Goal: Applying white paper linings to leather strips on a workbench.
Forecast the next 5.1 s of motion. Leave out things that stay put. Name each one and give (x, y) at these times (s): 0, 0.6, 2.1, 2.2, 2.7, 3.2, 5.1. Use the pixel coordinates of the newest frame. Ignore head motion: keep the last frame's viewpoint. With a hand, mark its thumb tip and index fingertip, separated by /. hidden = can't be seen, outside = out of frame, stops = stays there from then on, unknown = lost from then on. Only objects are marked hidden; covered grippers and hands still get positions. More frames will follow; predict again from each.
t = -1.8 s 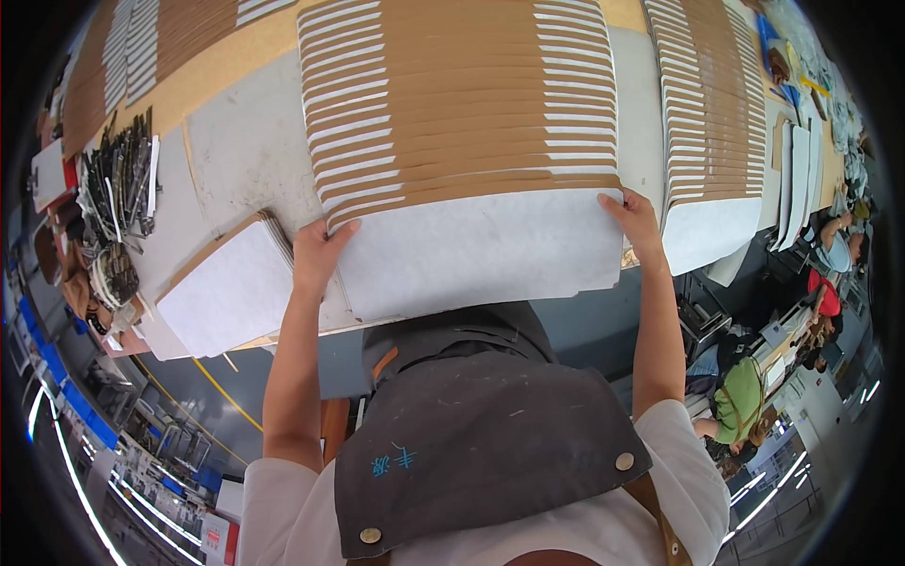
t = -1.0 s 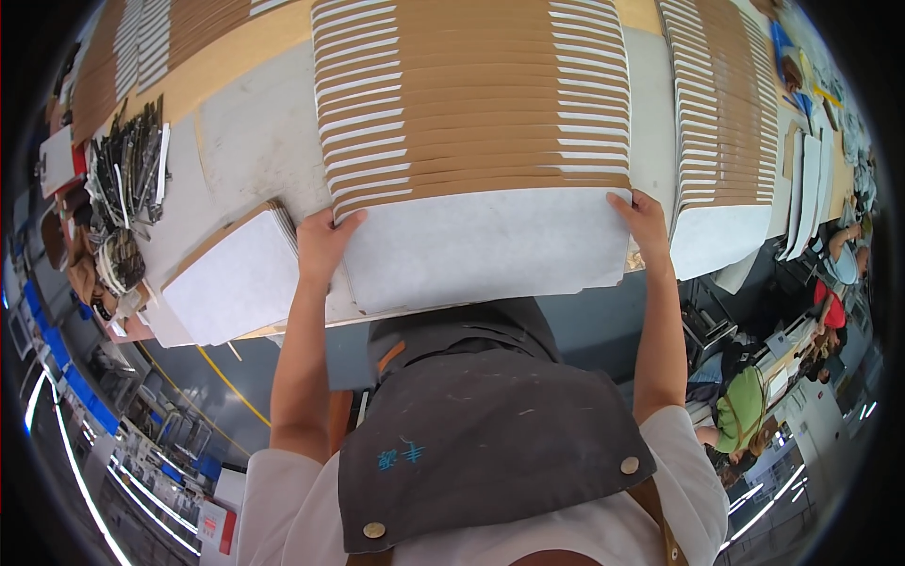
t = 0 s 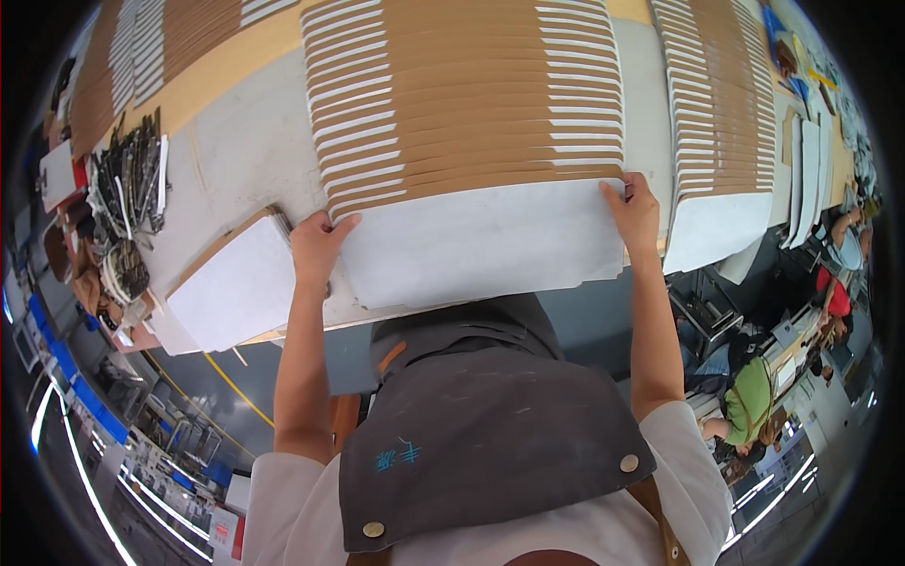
white-lined tan leather panel: (484, 239) (473, 241) (483, 246) (482, 242) (472, 248) (434, 253) (434, 253)
stack of white-lined tan leather panels: (235, 283) (235, 283) (235, 283) (235, 283) (235, 283) (219, 296) (185, 323)
left hand: (355, 218)/(329, 240) (374, 212)/(352, 189) (356, 230)/(341, 254) (354, 230)/(337, 256) (351, 236)/(330, 246) (266, 237)/(250, 220) (226, 276)/(220, 276)
right hand: (604, 184)/(620, 183) (597, 187)/(608, 160) (610, 185)/(609, 186) (611, 184)/(611, 184) (615, 177)/(619, 175) (423, 173)/(413, 163) (255, 245)/(251, 240)

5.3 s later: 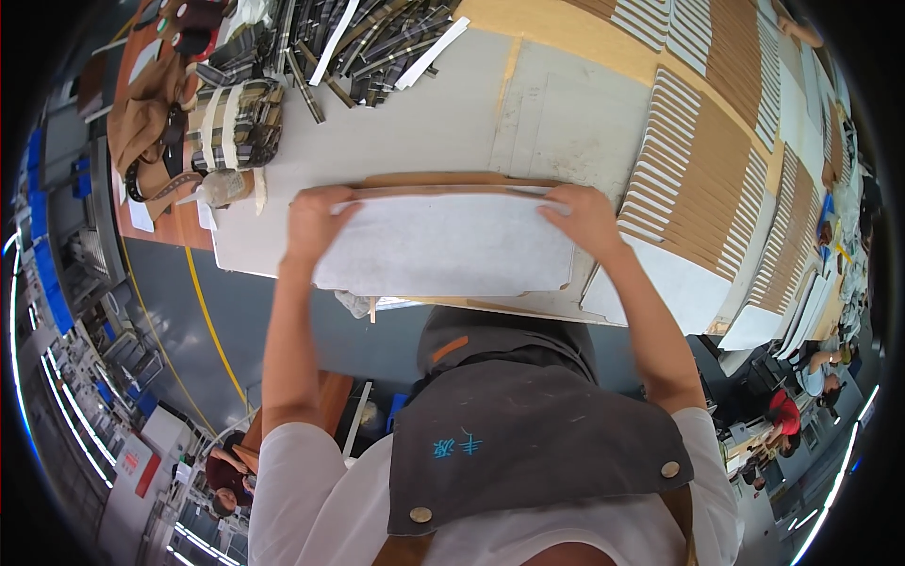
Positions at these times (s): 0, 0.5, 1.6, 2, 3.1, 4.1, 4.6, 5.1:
stack of white-lined tan leather panels: (445, 241) (440, 254) (435, 246) (431, 247) (438, 255) stops
left hand: (357, 205)/(351, 191) (320, 217)/(318, 223) (399, 185)/(399, 171) (349, 207)/(338, 201) (320, 221)/(312, 231) (374, 200)/(371, 176) (352, 216)/(343, 204) (319, 220)/(318, 224)
right hand: (541, 212)/(545, 202) (555, 210)/(561, 217) (551, 206)/(562, 181) (526, 200)/(532, 192) (563, 204)/(578, 216) (558, 208)/(572, 201) (559, 207)/(573, 201) (562, 208)/(581, 222)

